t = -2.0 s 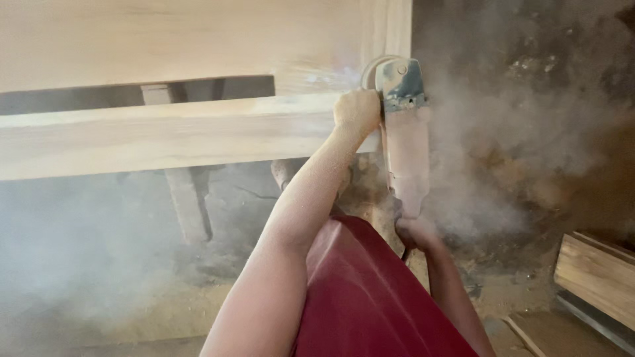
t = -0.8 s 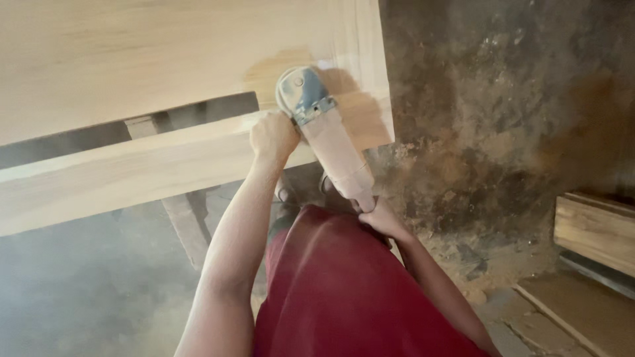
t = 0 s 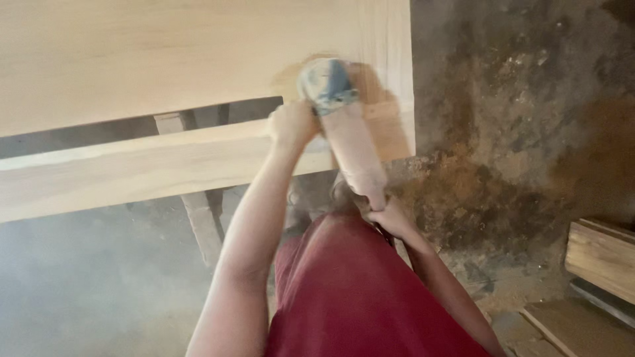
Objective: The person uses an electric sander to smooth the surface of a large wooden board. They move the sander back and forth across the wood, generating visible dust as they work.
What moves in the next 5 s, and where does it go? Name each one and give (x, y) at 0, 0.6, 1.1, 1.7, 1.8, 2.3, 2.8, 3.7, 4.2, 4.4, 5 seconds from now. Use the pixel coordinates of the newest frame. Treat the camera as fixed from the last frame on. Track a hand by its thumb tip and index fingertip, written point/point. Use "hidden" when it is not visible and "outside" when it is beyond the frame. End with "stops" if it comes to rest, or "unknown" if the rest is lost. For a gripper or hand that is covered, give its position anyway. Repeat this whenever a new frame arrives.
dusty electric sander with blue head: (348, 134) (350, 130) (383, 134) (381, 125) (380, 125) (324, 120) (353, 144) (378, 145) (383, 152) (353, 147) (384, 170)
left hand: (317, 119)/(306, 119) (321, 114)/(309, 115) (349, 107)/(343, 113) (342, 104)/(338, 102) (338, 102)/(336, 103) (295, 109)/(281, 111) (322, 127)/(313, 132) (346, 117)/(340, 126) (351, 123)/(345, 130) (320, 126)/(314, 131) (348, 143)/(346, 147)
right hand: (368, 214)/(368, 210) (375, 212)/(379, 194) (395, 222)/(397, 222) (392, 214)/(391, 208) (389, 213)/(387, 209) (357, 203)/(359, 204) (375, 225)/(376, 213) (386, 229)/(388, 222) (387, 235)/(388, 230) (369, 228)/(369, 220) (387, 246)/(389, 240)

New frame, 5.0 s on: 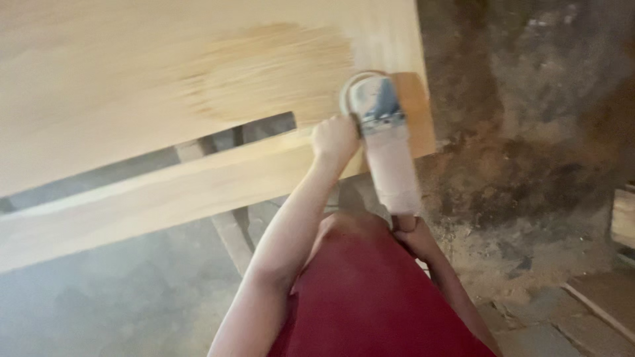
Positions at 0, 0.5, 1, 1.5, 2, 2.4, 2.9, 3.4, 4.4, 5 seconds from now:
dusty electric sander with blue head: (388, 156) (332, 155) (370, 167) (429, 166) (377, 127) (334, 106) (383, 120) (389, 120) (336, 110) (377, 129)
left hand: (349, 129)/(347, 134) (302, 142)/(294, 147) (335, 147)/(330, 151) (394, 134)/(392, 137) (332, 105)/(329, 111) (288, 91)/(285, 93) (337, 96)/(335, 98) (346, 96)/(344, 99) (287, 94)/(288, 99) (328, 107)/(328, 115)
right hand: (394, 234)/(396, 227) (368, 229)/(366, 212) (391, 245)/(390, 231) (424, 246)/(426, 238) (396, 209)/(396, 203) (370, 192)/(373, 192) (395, 206)/(395, 210) (397, 210)/(395, 208) (369, 197)/(372, 194) (392, 217)/(390, 208)

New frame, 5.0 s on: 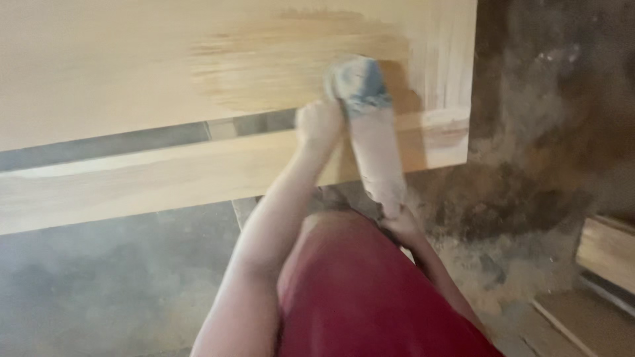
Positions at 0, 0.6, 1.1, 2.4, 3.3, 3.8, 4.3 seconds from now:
dusty electric sander with blue head: (374, 136) (364, 138) (302, 123) (391, 152) (320, 129) (295, 124) (294, 131)
left hand: (331, 111)/(330, 118) (321, 114)/(321, 118) (251, 106)/(252, 116) (352, 120)/(352, 124) (270, 107)/(272, 110) (243, 101)/(244, 107) (247, 102)/(242, 104)
right hand: (382, 222)/(380, 214) (375, 222)/(373, 218) (335, 205)/(337, 206) (391, 234)/(390, 231) (341, 218)/(341, 217) (324, 213)/(324, 209) (327, 215)/(327, 210)

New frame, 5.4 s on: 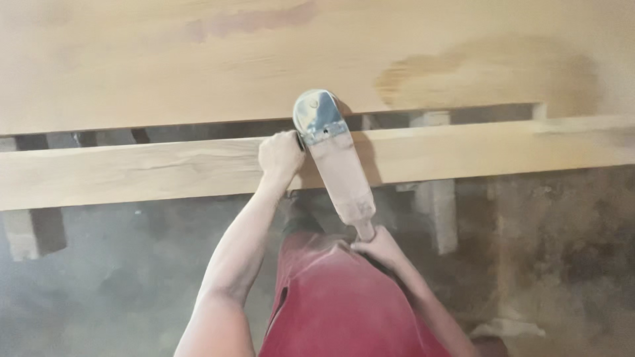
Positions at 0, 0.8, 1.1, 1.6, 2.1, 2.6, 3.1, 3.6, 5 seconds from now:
dusty electric sander with blue head: (336, 166) (337, 167) (365, 162) (421, 164) (412, 165) (399, 162) (379, 165) (358, 163) (395, 167)
left hand: (300, 136)/(298, 138) (302, 147)/(298, 150) (324, 142)/(323, 145) (387, 130)/(387, 133) (383, 126)/(382, 130) (365, 129)/(364, 132) (343, 134)/(343, 137) (324, 140)/(322, 142) (353, 138)/(353, 140)
right hand: (357, 241)/(359, 238) (360, 244)/(360, 239) (373, 243)/(370, 242) (412, 245)/(411, 236) (397, 247)/(396, 240) (386, 249)/(389, 236) (376, 252)/(382, 232) (367, 248)/(376, 241) (401, 250)/(404, 248)

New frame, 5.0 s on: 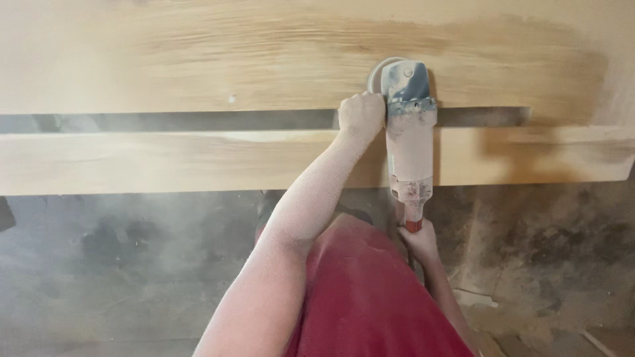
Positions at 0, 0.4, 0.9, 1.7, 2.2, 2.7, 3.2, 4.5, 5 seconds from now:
dusty electric sander with blue head: (410, 145) (392, 144) (367, 145) (358, 147) (390, 158) (431, 167) (487, 179) (515, 159) (476, 165)
left hand: (374, 109)/(374, 111) (353, 109)/(354, 112) (327, 111)/(328, 114) (322, 121)/(319, 125) (359, 125)/(355, 126) (405, 132)/(403, 133) (464, 140)/(462, 142) (506, 109)/(496, 117) (454, 120)/(453, 123)
right hand: (400, 228)/(404, 227) (387, 228)/(391, 222) (371, 230)/(375, 224) (368, 232)/(372, 226) (383, 238)/(387, 231) (409, 250)/(416, 252) (446, 263)/(450, 263) (464, 246)/(471, 242) (441, 247)/(445, 244)

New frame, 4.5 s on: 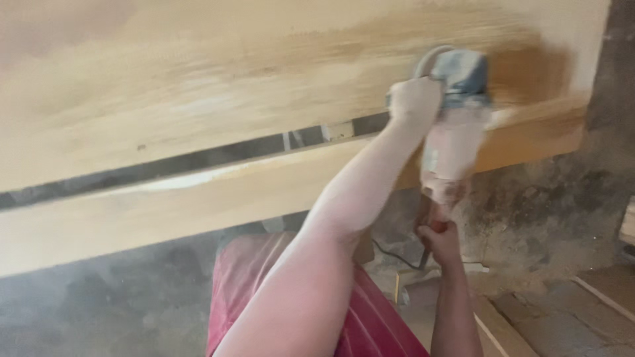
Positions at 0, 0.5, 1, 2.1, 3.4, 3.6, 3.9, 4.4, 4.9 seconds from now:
dusty electric sander with blue head: (454, 137) (420, 148) (388, 146) (300, 143) (386, 137) (379, 135) (351, 133) (319, 136) (291, 135)
left hand: (435, 88)/(429, 98) (390, 105)/(390, 108) (352, 109)/(353, 111) (257, 125)/(255, 127) (347, 98)/(346, 98) (337, 97)/(337, 100) (306, 100)/(306, 104) (269, 108)/(271, 114) (244, 117)/(243, 120)
right hand: (422, 228)/(428, 224) (400, 232)/(404, 229) (378, 230)/(382, 230) (331, 228)/(337, 221) (374, 224)/(376, 222) (369, 223)/(372, 224) (353, 224)/(356, 221) (338, 223)/(341, 213) (329, 220)/(333, 213)

